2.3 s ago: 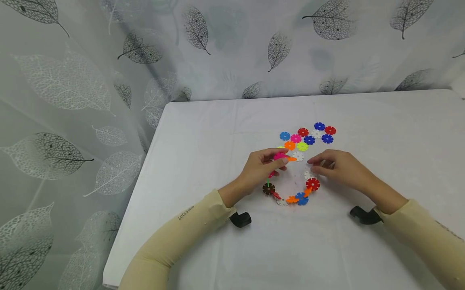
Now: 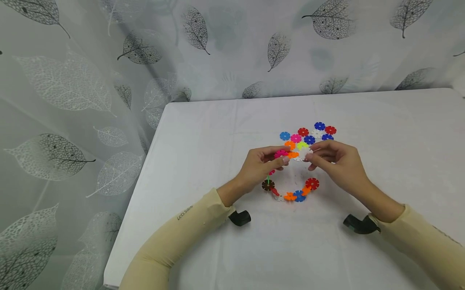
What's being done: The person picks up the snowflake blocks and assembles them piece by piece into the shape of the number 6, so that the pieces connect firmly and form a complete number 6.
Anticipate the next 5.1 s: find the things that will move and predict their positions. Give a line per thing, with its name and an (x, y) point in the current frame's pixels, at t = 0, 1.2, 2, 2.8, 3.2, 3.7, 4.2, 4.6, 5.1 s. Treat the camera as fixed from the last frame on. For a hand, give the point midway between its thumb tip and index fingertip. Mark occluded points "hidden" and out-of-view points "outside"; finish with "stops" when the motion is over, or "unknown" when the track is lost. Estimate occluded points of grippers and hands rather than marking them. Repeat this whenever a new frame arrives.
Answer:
white snowflake block: (305, 153) (296, 155) (279, 152) (283, 149) stops
dark blue snowflake block: (328, 138) (328, 138) (328, 138) (327, 139) (327, 140) (320, 142) (320, 143) (308, 149) (294, 152)
left hand: (291, 154) (288, 154) (281, 151) (285, 149) (284, 146) stops
right hand: (310, 154) (301, 156) (322, 138) (329, 143) (332, 144) (328, 144) (325, 144) (311, 149) (298, 156)

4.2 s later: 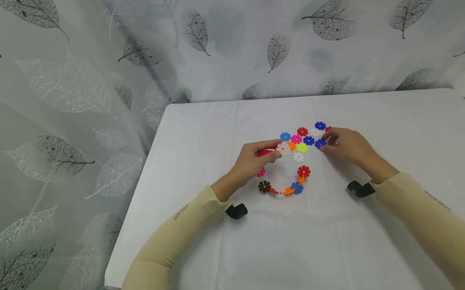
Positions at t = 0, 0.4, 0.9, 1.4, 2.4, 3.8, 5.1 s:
dark blue snowflake block: (320, 144) (309, 149) (295, 152) (292, 152) (291, 154) (291, 159) (279, 157)
dark blue snowflake block: (309, 140) (309, 140) (309, 140) (309, 140) (309, 140) (309, 140) (324, 154)
left hand: (283, 147) (282, 146) (281, 146) (281, 147) (283, 148) (283, 151) (273, 150)
right hand: (325, 145) (312, 150) (298, 157) (296, 156) (295, 157) (323, 138) (323, 156)

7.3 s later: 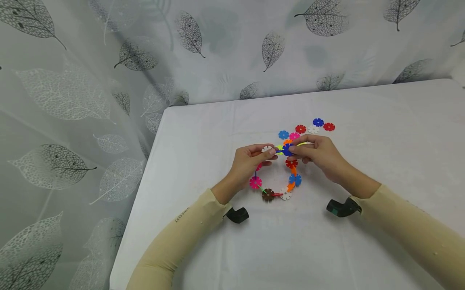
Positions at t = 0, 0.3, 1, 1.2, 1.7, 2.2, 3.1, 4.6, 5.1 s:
dark blue snowflake block: (288, 150) (288, 150) (290, 151) (288, 147) (285, 150) (282, 150) (275, 146) stops
neon yellow snowflake block: (300, 145) (300, 145) (300, 145) (300, 145) (300, 145) (300, 145) (300, 145) (293, 144) (288, 149)
right hand: (293, 146) (293, 147) (295, 148) (293, 143) (290, 147) (289, 147) (315, 123) (297, 146) (293, 153)

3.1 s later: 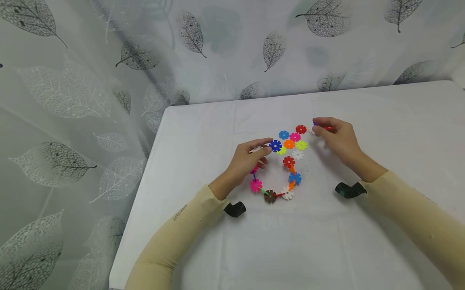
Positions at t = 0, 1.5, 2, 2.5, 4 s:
neon yellow snowflake block: (302, 145) (293, 144) (289, 149) (286, 151) hidden
right hand: (315, 123) (298, 146) (294, 153) (292, 155) (294, 163)

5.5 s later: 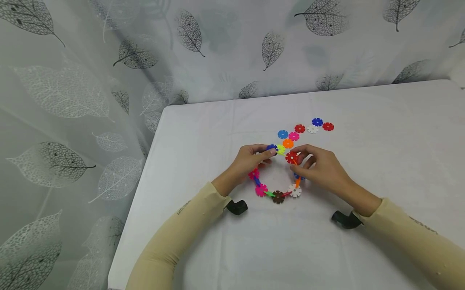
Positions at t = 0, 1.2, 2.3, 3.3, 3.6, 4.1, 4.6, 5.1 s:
multicolored snowflake block chain: (277, 173) (280, 175) (302, 182) (300, 193) (300, 194) (298, 207) (298, 206) (297, 200)
white snowflake block: hidden hidden (290, 161) (292, 170) (292, 170) (299, 182) (300, 180) (300, 174)
dark blue snowflake block: hidden hidden (299, 161) (300, 171) (300, 171) (307, 186) (308, 185) (308, 180)
dark blue snowflake block: (272, 150) (278, 151) (307, 160) (308, 175) (307, 175) (315, 191) (316, 191) (316, 186)
neon yellow snowflake block: hidden hidden (315, 166) (317, 179) (317, 181) (320, 201) (320, 201) (319, 196)
left hand: (277, 151) (286, 154) (281, 164) (285, 176) (285, 176) (283, 189) (283, 187) (285, 179)
right hand: (294, 161) (296, 161) (320, 175) (306, 171) (307, 173) (313, 185) (297, 155) (300, 156)

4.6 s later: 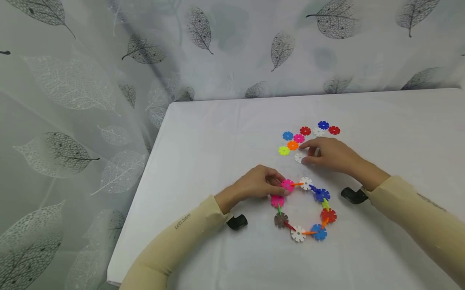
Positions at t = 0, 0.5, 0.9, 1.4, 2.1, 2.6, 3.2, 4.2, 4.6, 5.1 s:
multicolored snowflake block chain: (302, 209) (302, 203) (303, 201) (304, 199) (304, 199) (303, 199) (305, 200) (304, 199) (304, 205) (304, 205)
white snowflake block: (306, 183) (306, 177) (309, 175) (309, 174) (307, 175) (307, 175) (310, 177) (309, 177) stops
dark blue snowflake block: (314, 188) (314, 183) (316, 182) (317, 180) (316, 179) (315, 179) (317, 180) (316, 179) (317, 185) (316, 185)
dark blue snowflake block: (322, 195) (322, 189) (324, 189) (325, 187) (325, 186) (324, 186) (326, 187) (324, 186) (325, 191) (324, 191)
neon yellow snowflake block: (325, 205) (325, 200) (327, 199) (328, 197) (328, 197) (326, 195) (329, 197) (327, 195) (328, 201) (328, 201)
white snowflake block: (299, 158) (302, 160) (299, 160) (299, 165) (298, 167) (296, 167) (298, 168) (295, 170) (294, 174) (295, 176)
left hand: (288, 189) (290, 181) (291, 178) (291, 178) (291, 178) (290, 177) (292, 178) (292, 178) (295, 178) (296, 178)
right hand: (303, 157) (306, 159) (300, 155) (299, 160) (300, 166) (298, 166) (300, 168) (298, 169) (298, 171) (307, 148)

